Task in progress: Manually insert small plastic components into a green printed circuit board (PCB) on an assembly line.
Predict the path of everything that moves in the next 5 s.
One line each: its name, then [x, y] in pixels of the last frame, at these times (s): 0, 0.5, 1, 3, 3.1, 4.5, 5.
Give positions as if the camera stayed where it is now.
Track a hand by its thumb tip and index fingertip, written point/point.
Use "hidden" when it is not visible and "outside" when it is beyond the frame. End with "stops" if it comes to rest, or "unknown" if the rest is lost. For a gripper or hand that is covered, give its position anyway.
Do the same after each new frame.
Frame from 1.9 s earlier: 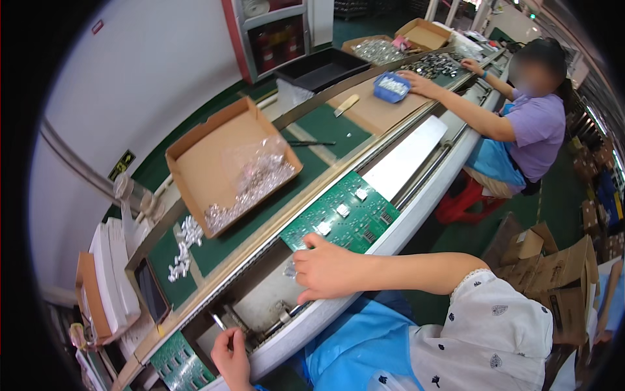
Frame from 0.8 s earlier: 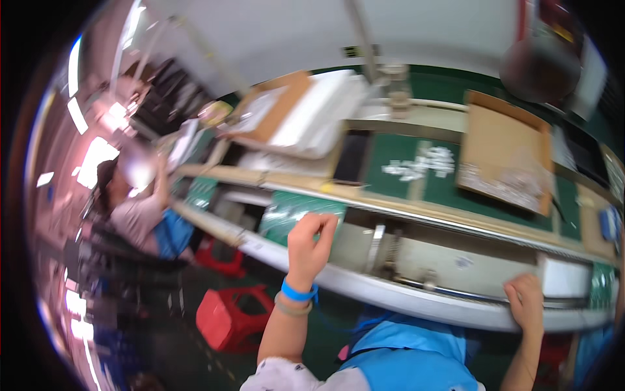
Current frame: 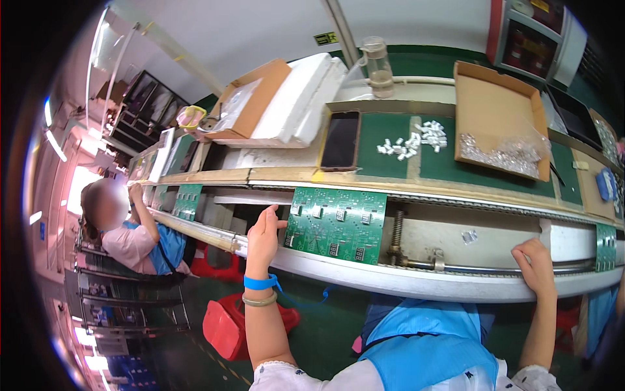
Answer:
green circuit board marked with an X: [336, 225] [429, 234] [482, 245] stops
small clear LED: hidden hidden hidden [495, 139] [495, 139] [457, 210] [455, 212]
small clear LED: hidden hidden hidden [489, 140] [489, 140] [448, 196] [447, 200]
left hand: [270, 210]/[275, 207] [371, 229]/[371, 214] [449, 234]/[446, 214] [484, 142]/[480, 138] [485, 141]/[482, 137] [444, 199]/[445, 193] [443, 202]/[443, 198]
right hand: [516, 253]/[518, 253] [523, 245]/[524, 244] [530, 179]/[528, 174] [497, 148]/[498, 146] [498, 146]/[498, 145] [466, 215]/[461, 209] [464, 218]/[460, 211]

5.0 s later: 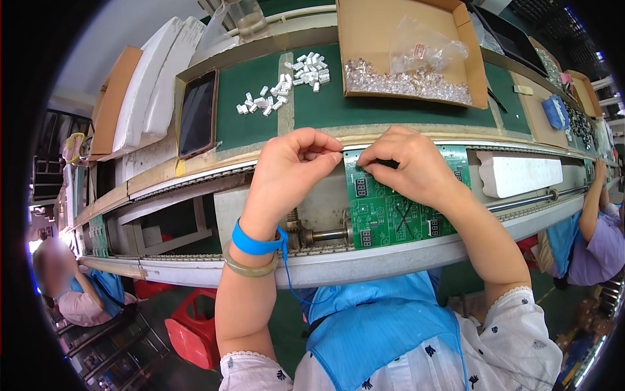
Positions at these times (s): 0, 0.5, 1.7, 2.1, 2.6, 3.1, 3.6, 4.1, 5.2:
small clear LED: [343, 152] hidden [354, 163] [355, 165] [358, 170] hidden hidden hidden hidden
small clear LED: hidden hidden hidden hidden hidden [395, 74] [414, 127] [405, 149] [399, 159]
small clear LED: hidden hidden hidden hidden hidden hidden [397, 82] [406, 100] [379, 144]
right hand: [372, 169]/[365, 162] [371, 172]/[364, 166] [387, 143]/[385, 127] [392, 137]/[391, 121] [405, 94]/[404, 88] [407, 77]/[406, 72] [418, 135]/[409, 125] [411, 153]/[406, 149] [407, 162]/[407, 155]

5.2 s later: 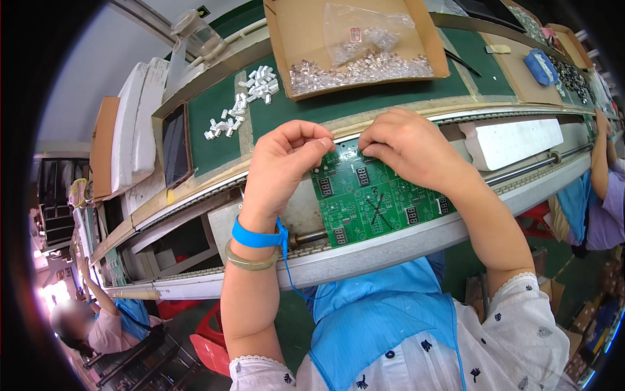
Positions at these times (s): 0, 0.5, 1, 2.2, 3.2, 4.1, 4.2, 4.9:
small clear LED: [333, 141] [337, 141] [342, 144] [354, 158] [352, 158] hidden hidden hidden
small clear LED: hidden hidden hidden hidden hidden [357, 60] [361, 60] [399, 117]
left hand: [326, 141]/[329, 136] [331, 145]/[332, 139] [336, 148]/[336, 145] [345, 161]/[348, 156] [343, 161]/[346, 157] [345, 82]/[341, 79] [339, 70]/[334, 66] [342, 67]/[334, 65]
right hand: [370, 152]/[369, 145] [373, 154]/[371, 150] [371, 159]/[371, 155] [365, 70]/[369, 67] unknown

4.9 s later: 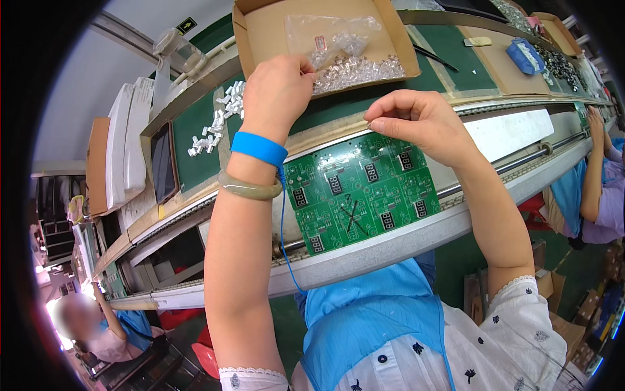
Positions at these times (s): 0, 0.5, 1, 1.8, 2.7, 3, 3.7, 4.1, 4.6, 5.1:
small clear LED: [367, 122] [365, 127] [366, 148] [365, 153] hidden hidden hidden hidden hidden hidden
small clear LED: hidden [309, 73] [330, 113] [339, 136] [357, 151] [357, 153] [362, 154] [365, 154] [362, 153] hidden
left hand: [312, 76]/[306, 74] [306, 74]/[303, 72] [327, 114]/[334, 109] [333, 137]/[333, 127] [350, 152]/[349, 149] [351, 154]/[350, 154] [355, 153]/[350, 152] [357, 155]/[351, 152] [353, 155]/[349, 152] [353, 139]/[344, 137]
right hand: [373, 125]/[367, 118] [370, 131]/[368, 126] [374, 148]/[375, 142] [374, 156]/[375, 149] [383, 125]/[386, 119] [384, 125]/[388, 118] [384, 120]/[387, 116] [369, 77]/[374, 73] [337, 65]/[340, 61] [334, 75]/[333, 71]

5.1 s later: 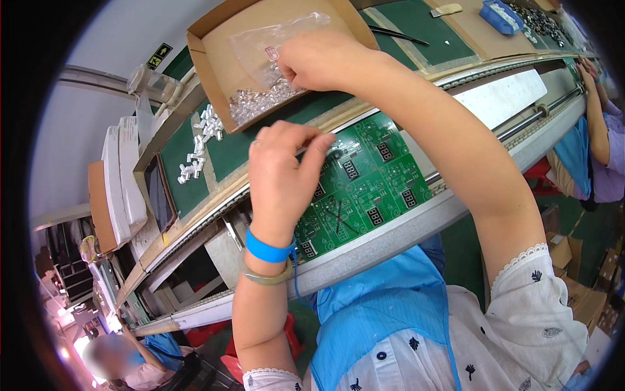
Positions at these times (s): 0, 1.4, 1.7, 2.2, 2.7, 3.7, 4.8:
small clear LED: hidden [357, 82] [373, 110] [372, 114] [372, 119] [373, 126] hidden
small clear LED: hidden [339, 94] [352, 115] [351, 121] [349, 122] [354, 128] [371, 132]
left hand: [325, 139]/[317, 139] [329, 100]/[328, 91] [347, 121]/[346, 112] [346, 127]/[345, 118] [345, 129]/[345, 120] [348, 133]/[350, 126] [363, 136]/[364, 128]
right hand: [299, 76]/[298, 73] [360, 86]/[356, 84] [381, 112]/[372, 108] [380, 118]/[373, 113] [382, 124]/[373, 117] [389, 129]/[374, 119] [385, 122]/[377, 103]

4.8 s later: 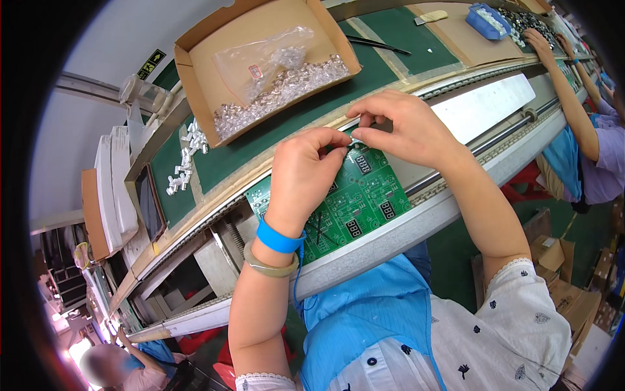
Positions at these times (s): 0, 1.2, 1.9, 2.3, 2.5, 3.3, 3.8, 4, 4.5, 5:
small clear LED: hidden hidden [299, 59] [360, 127] [378, 158] [382, 184] [377, 185] hidden hidden hidden
small clear LED: hidden hidden [283, 74] [342, 140] [356, 177] [359, 184] [357, 183] [359, 183] [371, 189] [371, 188]
left hand: [343, 149]/[344, 141] [281, 96]/[276, 91] [282, 80]/[275, 79] [329, 148]/[331, 140] [347, 184]/[353, 171] [353, 189]/[352, 184] [351, 186]/[349, 183] [352, 187]/[349, 183] [362, 194]/[363, 187] [365, 192]/[364, 187]
right hand: [364, 135]/[356, 116] [329, 64]/[326, 57] [313, 64]/[312, 57] [367, 128]/[360, 125] [386, 158]/[375, 152] [397, 189]/[385, 180] [393, 186]/[379, 180] [389, 184]/[372, 177] [391, 148]/[382, 124] [380, 123]/[375, 105]

